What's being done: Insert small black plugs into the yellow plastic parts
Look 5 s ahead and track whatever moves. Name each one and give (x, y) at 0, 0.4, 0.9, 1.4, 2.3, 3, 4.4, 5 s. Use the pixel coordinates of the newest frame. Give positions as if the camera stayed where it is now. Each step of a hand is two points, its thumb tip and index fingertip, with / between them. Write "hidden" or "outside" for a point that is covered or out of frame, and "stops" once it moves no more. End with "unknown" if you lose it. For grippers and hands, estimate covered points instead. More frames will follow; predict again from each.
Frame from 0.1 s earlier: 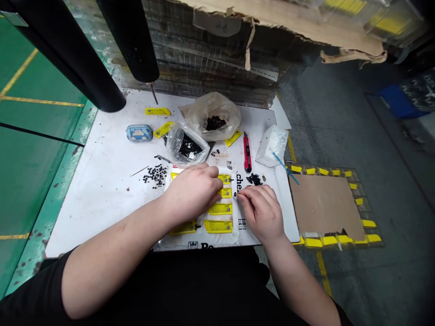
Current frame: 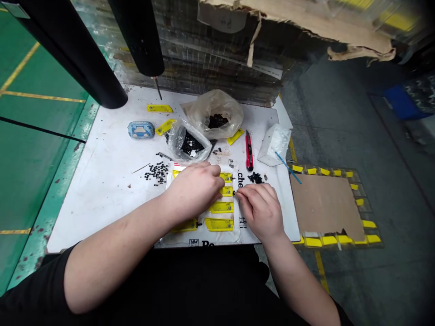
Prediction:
small black plug: hidden hidden hidden hidden (251, 184) (244, 193) (235, 208) (236, 209)
left hand: (219, 194)/(214, 191) (218, 191)/(213, 192) (218, 192)/(213, 193) (217, 190)/(213, 193) (222, 190)/(213, 191) (221, 205)/(214, 205) (218, 209)/(214, 210) (217, 206)/(215, 211)
right hand: (239, 194)/(238, 193) (237, 193)/(236, 191) (238, 193)/(235, 192) (236, 193)/(235, 192) (253, 186)/(251, 185) (249, 195)/(247, 193) (239, 209)/(238, 210) (245, 213)/(240, 208)

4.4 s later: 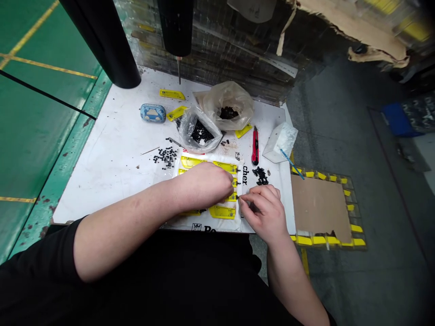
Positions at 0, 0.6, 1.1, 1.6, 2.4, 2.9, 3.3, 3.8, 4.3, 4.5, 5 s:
small black plug: hidden hidden hidden hidden (266, 191) (258, 190) (255, 193) (270, 193) (252, 207) (246, 209) (237, 214)
left hand: (222, 196)/(218, 197) (222, 194)/(219, 199) (222, 193)/(217, 198) (223, 194)/(219, 198) (222, 193)/(218, 199) (226, 193)/(219, 198) (221, 187)/(215, 186) (234, 202)/(220, 201) (229, 213)/(218, 211) (224, 214)/(215, 213) (223, 213)/(215, 213)
right hand: (242, 198)/(242, 199) (248, 202)/(244, 197) (246, 198)/(241, 197) (243, 198)/(239, 199) (269, 195)/(267, 189) (263, 198)/(258, 191) (259, 196)/(255, 195) (274, 201)/(271, 195) (256, 210)/(257, 205) (250, 211)/(250, 210) (241, 216)/(237, 215)

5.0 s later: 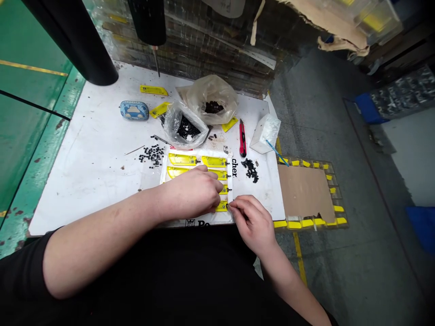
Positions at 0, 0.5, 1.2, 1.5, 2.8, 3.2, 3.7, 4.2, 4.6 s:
left hand: (215, 206)/(208, 207) (214, 207)/(208, 207) (214, 209)/(208, 208) (220, 176)/(216, 171) (199, 144)/(196, 148) (200, 145)/(196, 147) (200, 145)/(196, 147) (199, 144)/(196, 146) (201, 140)/(207, 146)
right hand: (233, 207)/(229, 207) (233, 207)/(230, 208) (234, 208)/(228, 209) (237, 174)/(234, 174) (213, 141)/(210, 137) (216, 142)/(213, 143) (216, 143)/(214, 144) (216, 139)/(213, 140) (212, 141)/(204, 136)

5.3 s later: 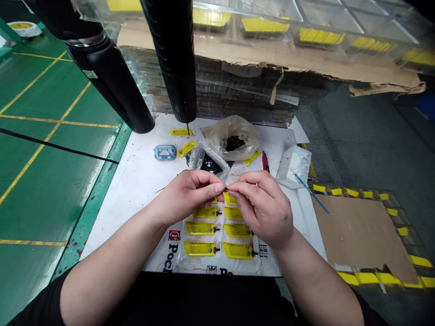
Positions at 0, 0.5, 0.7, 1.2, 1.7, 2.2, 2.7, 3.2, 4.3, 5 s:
tiny dark metal clip: (226, 187) (223, 187) (223, 188) (217, 193) (214, 198) (215, 199) (214, 198) (219, 198) (218, 197) (215, 196)
left hand: (227, 187)/(226, 194) (225, 182)/(217, 196) (224, 184)/(216, 197) (205, 186)/(193, 191) (205, 198)/(200, 202) (204, 198)/(202, 204) (205, 201)/(205, 205) (209, 202)/(212, 205) (212, 202)/(214, 204) (213, 206)/(214, 204)
right hand: (234, 190)/(228, 188) (228, 191)/(226, 185) (230, 191)/(226, 187) (221, 193)/(220, 192) (218, 198)/(218, 199) (217, 198)/(218, 200) (218, 199)/(216, 200) (224, 196)/(223, 199) (223, 197)/(225, 200) (224, 208)/(217, 201)

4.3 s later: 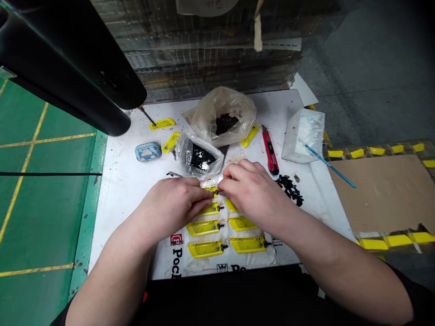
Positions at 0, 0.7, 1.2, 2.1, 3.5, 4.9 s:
tiny dark metal clip: hidden hidden (246, 169) (243, 169) (222, 190) (214, 212)
left hand: (209, 200)/(213, 200) (211, 203)/(213, 200) (210, 204)/(209, 204) (215, 193)/(209, 196) (214, 193)/(220, 187) (213, 230)/(207, 218)
right hand: (222, 190)/(224, 193) (223, 204)/(215, 197) (250, 168)/(248, 168) (247, 168)/(246, 169) (220, 192)/(223, 194) (217, 211)/(222, 215)

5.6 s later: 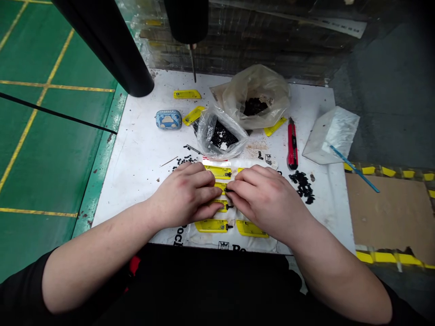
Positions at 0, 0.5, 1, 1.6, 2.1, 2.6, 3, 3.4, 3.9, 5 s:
tiny dark metal clip: hidden hidden hidden hidden hidden (262, 156) (259, 155) (253, 162) (224, 195) (216, 194)
left hand: (223, 206)/(220, 195) (223, 206)/(221, 194) (225, 208)/(226, 194) (228, 214)/(225, 193) (227, 212)/(224, 192) (224, 209)/(226, 195) (223, 206)/(225, 194) (219, 198)/(223, 189) (225, 203)/(223, 191) (216, 197)/(215, 200)
right hand: (231, 189)/(231, 193) (229, 190)/(230, 193) (238, 190)/(237, 190) (238, 186)/(237, 191) (233, 190)/(231, 193) (269, 158)/(264, 156) (265, 158)/(260, 159) (258, 162)/(255, 164) (228, 196)/(226, 200) (228, 201)/(213, 202)

